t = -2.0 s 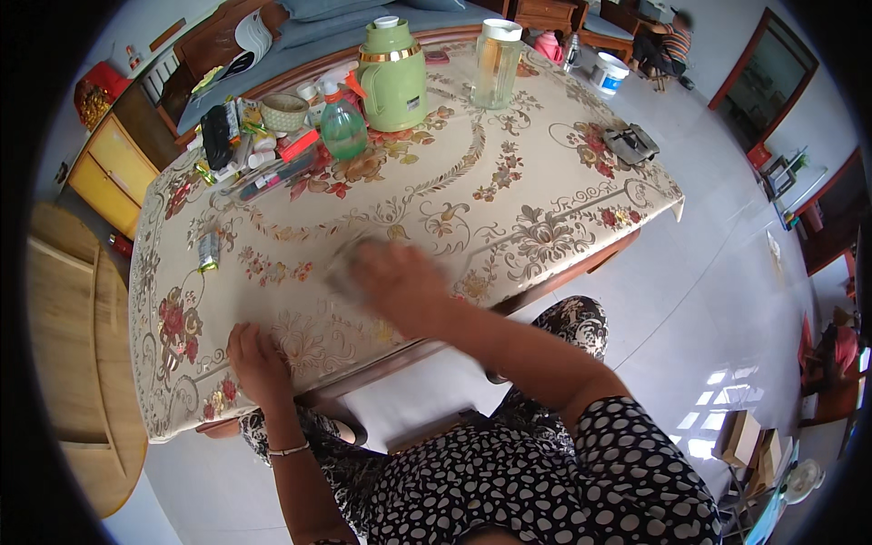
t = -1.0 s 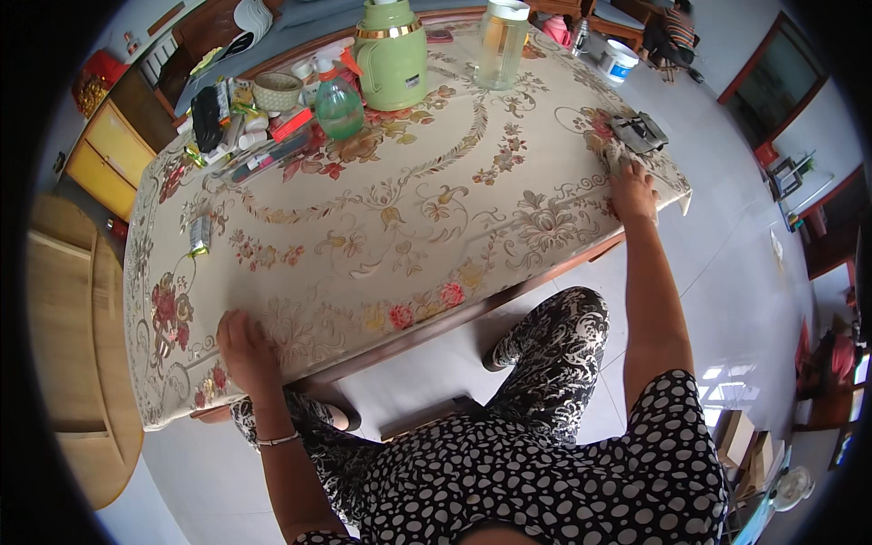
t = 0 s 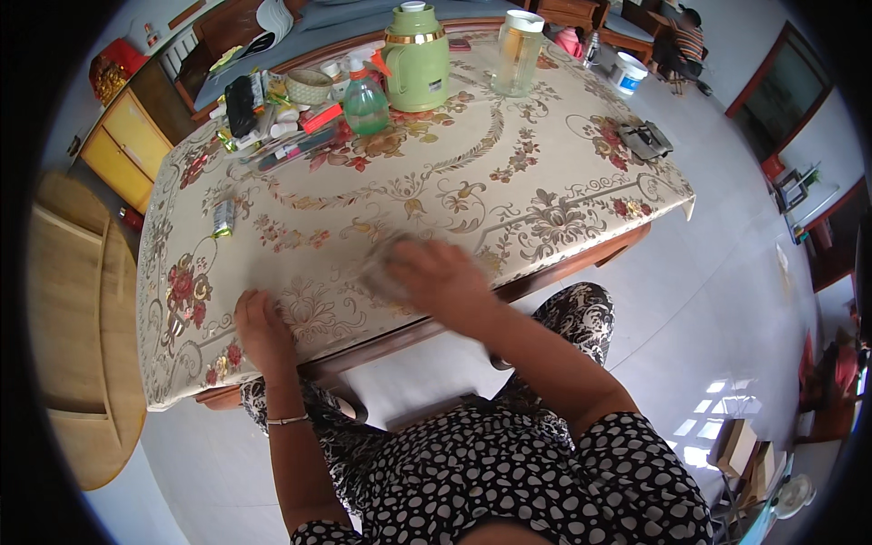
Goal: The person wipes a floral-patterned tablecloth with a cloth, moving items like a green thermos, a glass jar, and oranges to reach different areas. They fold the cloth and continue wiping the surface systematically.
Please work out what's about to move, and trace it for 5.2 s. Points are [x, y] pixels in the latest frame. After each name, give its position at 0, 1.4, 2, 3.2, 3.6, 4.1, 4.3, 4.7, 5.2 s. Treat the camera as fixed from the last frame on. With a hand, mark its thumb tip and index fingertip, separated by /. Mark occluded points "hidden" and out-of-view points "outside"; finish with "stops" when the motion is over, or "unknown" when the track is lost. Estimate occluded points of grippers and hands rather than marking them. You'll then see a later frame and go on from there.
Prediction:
gray wiping cloth: [391, 268] [306, 269] [551, 135] [360, 229] [367, 290] [370, 358] [372, 378] [377, 427] [421, 464]
wooden folding stool: [431, 414] [431, 414] [431, 414] [431, 414] [431, 414] hidden hidden hidden [441, 447]
left hand: [264, 304]/[261, 294] [265, 307]/[260, 295] [258, 308]/[256, 298] [270, 302]/[265, 293] [277, 305]/[272, 292] [313, 339]/[306, 307] [312, 344]/[305, 314] [305, 360]/[297, 328] [322, 343]/[316, 312]
right hand: [421, 291]/[391, 268] [327, 284]/[300, 266] [558, 151]/[564, 131] [372, 255]/[360, 227] [381, 324]/[359, 299] [405, 394]/[395, 396] [401, 403]/[392, 404] [390, 434]/[385, 427] [411, 451]/[431, 458]

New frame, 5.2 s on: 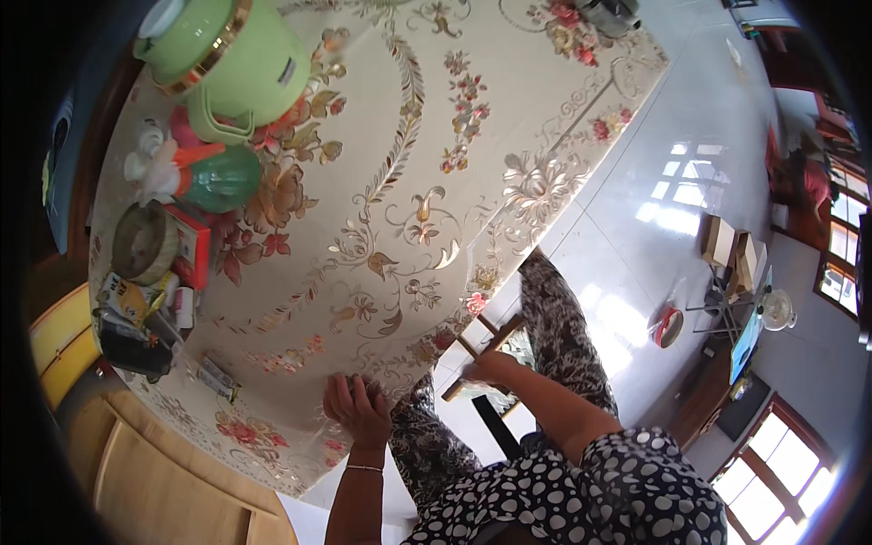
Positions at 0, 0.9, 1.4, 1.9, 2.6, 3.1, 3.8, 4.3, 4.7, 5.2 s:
gray wiping cloth: [477, 380] [533, 373] [623, 260] [708, 171] [698, 54] [653, 2] outside outside outside outside
wooden folding stool: [488, 368] [516, 333] [610, 201] [684, 166] [662, 43] [621, 9] outside outside stops
left hand: [378, 393]/[355, 376] [525, 155]/[499, 92] [545, 151]/[485, 70] [556, 169]/[487, 93] [527, 80]/[499, 52] [538, 9]/[463, 3] [559, 13]/outside outside outside outside
right hand: [466, 377]/[480, 367] [531, 361]/[525, 360] [633, 248]/[628, 260] [715, 158]/[707, 162] [698, 40]/[696, 48] outside outside outside outside outside

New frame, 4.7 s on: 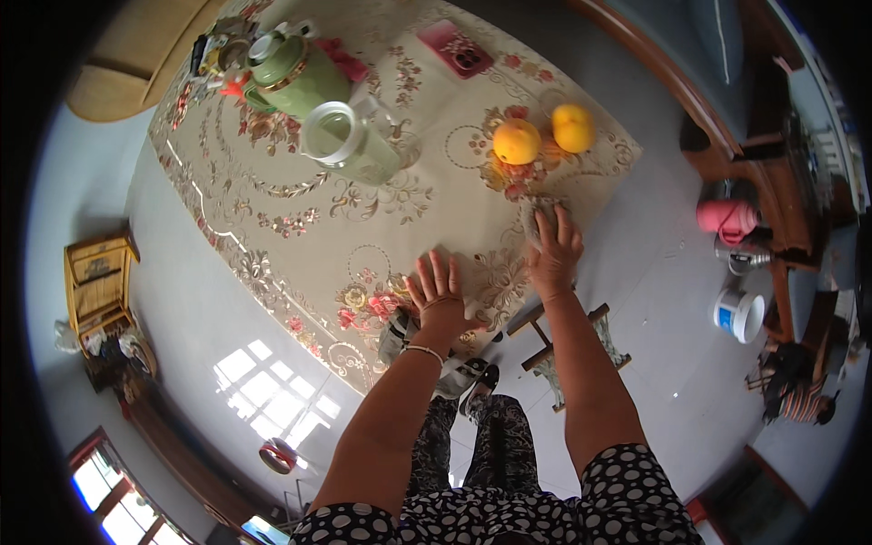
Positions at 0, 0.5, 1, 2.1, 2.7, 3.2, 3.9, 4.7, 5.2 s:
gray wiping cloth: [542, 221] [551, 222] [544, 221] [548, 216] [554, 223] [555, 235] stops
clear pitcher with white lid: [350, 143] [350, 143] [350, 143] [350, 143] [359, 147] [340, 163] [257, 153] [262, 150] hidden
left hand: [484, 332]/[449, 258] [495, 331]/[463, 263] [489, 333]/[454, 262] [490, 332]/[457, 261] [425, 164]/[348, 185] [393, 157]/[341, 174] [302, 136]/[255, 174] [305, 134]/[262, 174] [278, 173]/[242, 193]
right hand: [534, 244]/[539, 213] [545, 247]/[550, 216] [543, 242]/[550, 211] [546, 238]/[555, 208] [550, 247]/[557, 214] [560, 248]/[558, 222] [560, 252]/[560, 222] [560, 254]/[561, 221] [565, 245]/[558, 223]

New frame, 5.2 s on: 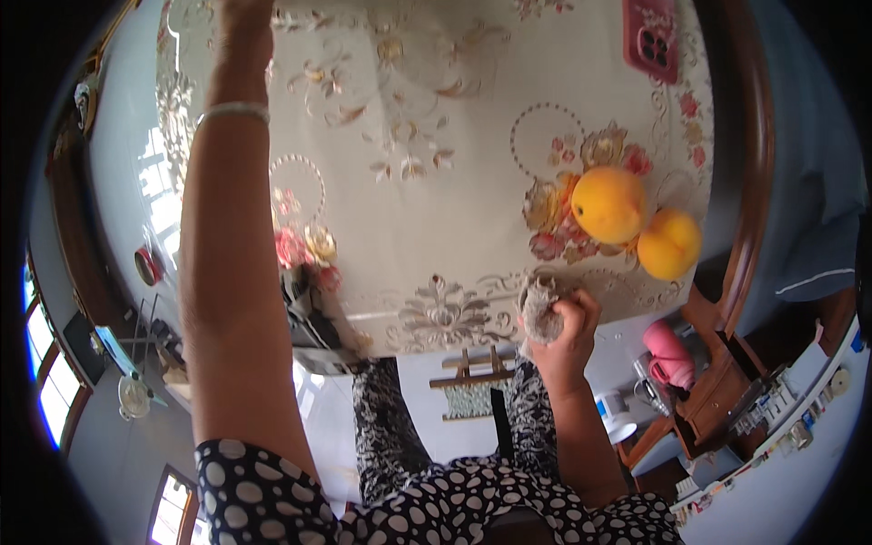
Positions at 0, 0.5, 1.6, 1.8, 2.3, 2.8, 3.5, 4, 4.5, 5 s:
gray wiping cloth: [542, 308] [491, 304] [464, 301] [467, 297] [459, 279] [469, 273] [470, 300] [468, 299] [433, 281] outside
wooden folding stool: [474, 388] [471, 391] hidden hidden hidden hidden [450, 312] stops
gray fabric pouch: [319, 322] [319, 322] [319, 322] [319, 322] [303, 324] [261, 283] [210, 33] [208, 41] stops
left hand: outside [450, 405]/[453, 395] unknown
right hand: [540, 318]/[557, 305] [498, 325]/[500, 301] [460, 321]/[467, 303] [464, 306]/[471, 299] [458, 287]/[467, 276] [465, 284]/[476, 270] [461, 326]/[471, 301] [462, 317]/[469, 303] [448, 294]/[418, 285] [390, 10]/outside

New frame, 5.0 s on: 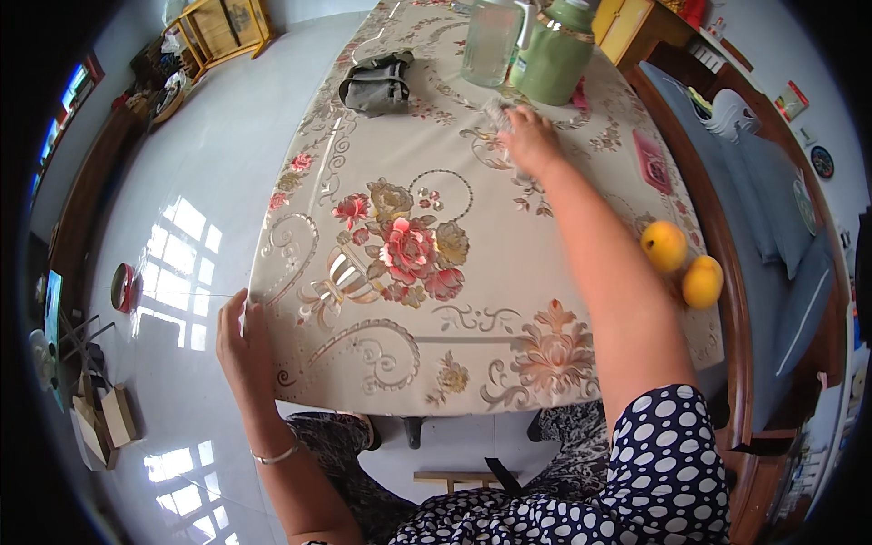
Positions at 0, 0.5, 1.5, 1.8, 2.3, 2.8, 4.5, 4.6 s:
gray wiping cloth: [504, 117] [503, 117] [471, 205] [460, 121] [441, 114] [304, 267] [269, 294] [267, 291]
left hand: [252, 307]/[244, 294] [253, 308]/[245, 294] [261, 302]/[253, 287] [265, 310]/[250, 289] [269, 309]/[251, 288] [246, 290]/[241, 275] [220, 303]/[235, 286] [219, 303]/[235, 287]
right hand: [500, 136]/[506, 111] [497, 125]/[504, 105] [477, 229]/[474, 193] [461, 137]/[466, 113] [446, 131]/[447, 106] [325, 292]/[297, 266] [287, 320]/[268, 284] [288, 311]/[269, 275]

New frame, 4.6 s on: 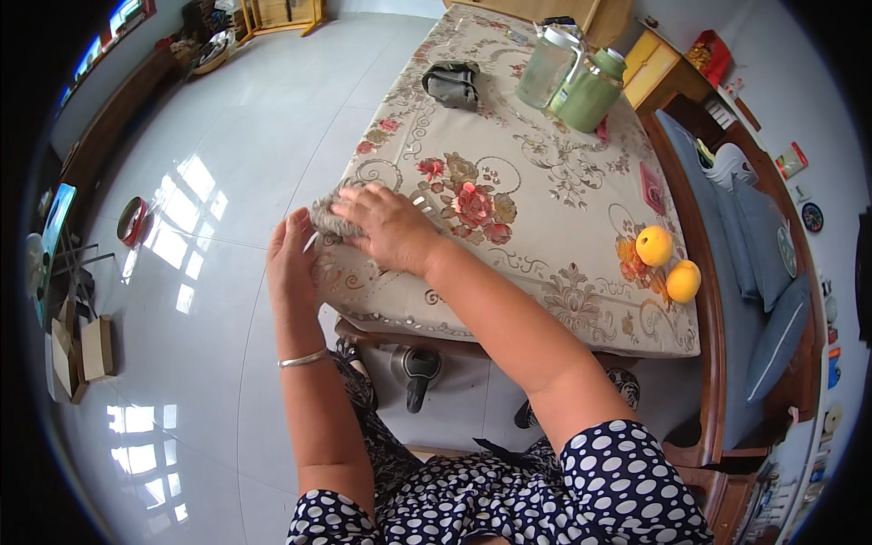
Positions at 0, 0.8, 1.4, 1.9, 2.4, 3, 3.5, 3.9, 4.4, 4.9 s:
gray wiping cloth: [338, 217] [605, 219] [554, 254] [552, 140] [538, 138] [471, 306] [512, 160] [505, 110] [487, 122] [414, 247]
left hand: [291, 215]/[304, 208] [293, 213]/[304, 209] [289, 217]/[301, 211] [296, 220]/[302, 215] [304, 216]/[313, 214] [298, 217]/[307, 214] [300, 221]/[310, 216] [306, 223]/[314, 220] [314, 218]/[321, 217] [298, 216]/[310, 211]
right hand: [352, 237]/[343, 204] [599, 231]/[609, 214] [555, 280]/[560, 248] [544, 152]/[552, 136] [535, 151]/[541, 132] [483, 334]/[471, 300] [512, 178]/[518, 153] [502, 122]/[510, 107] [484, 140]/[490, 122] [433, 282]/[417, 252]

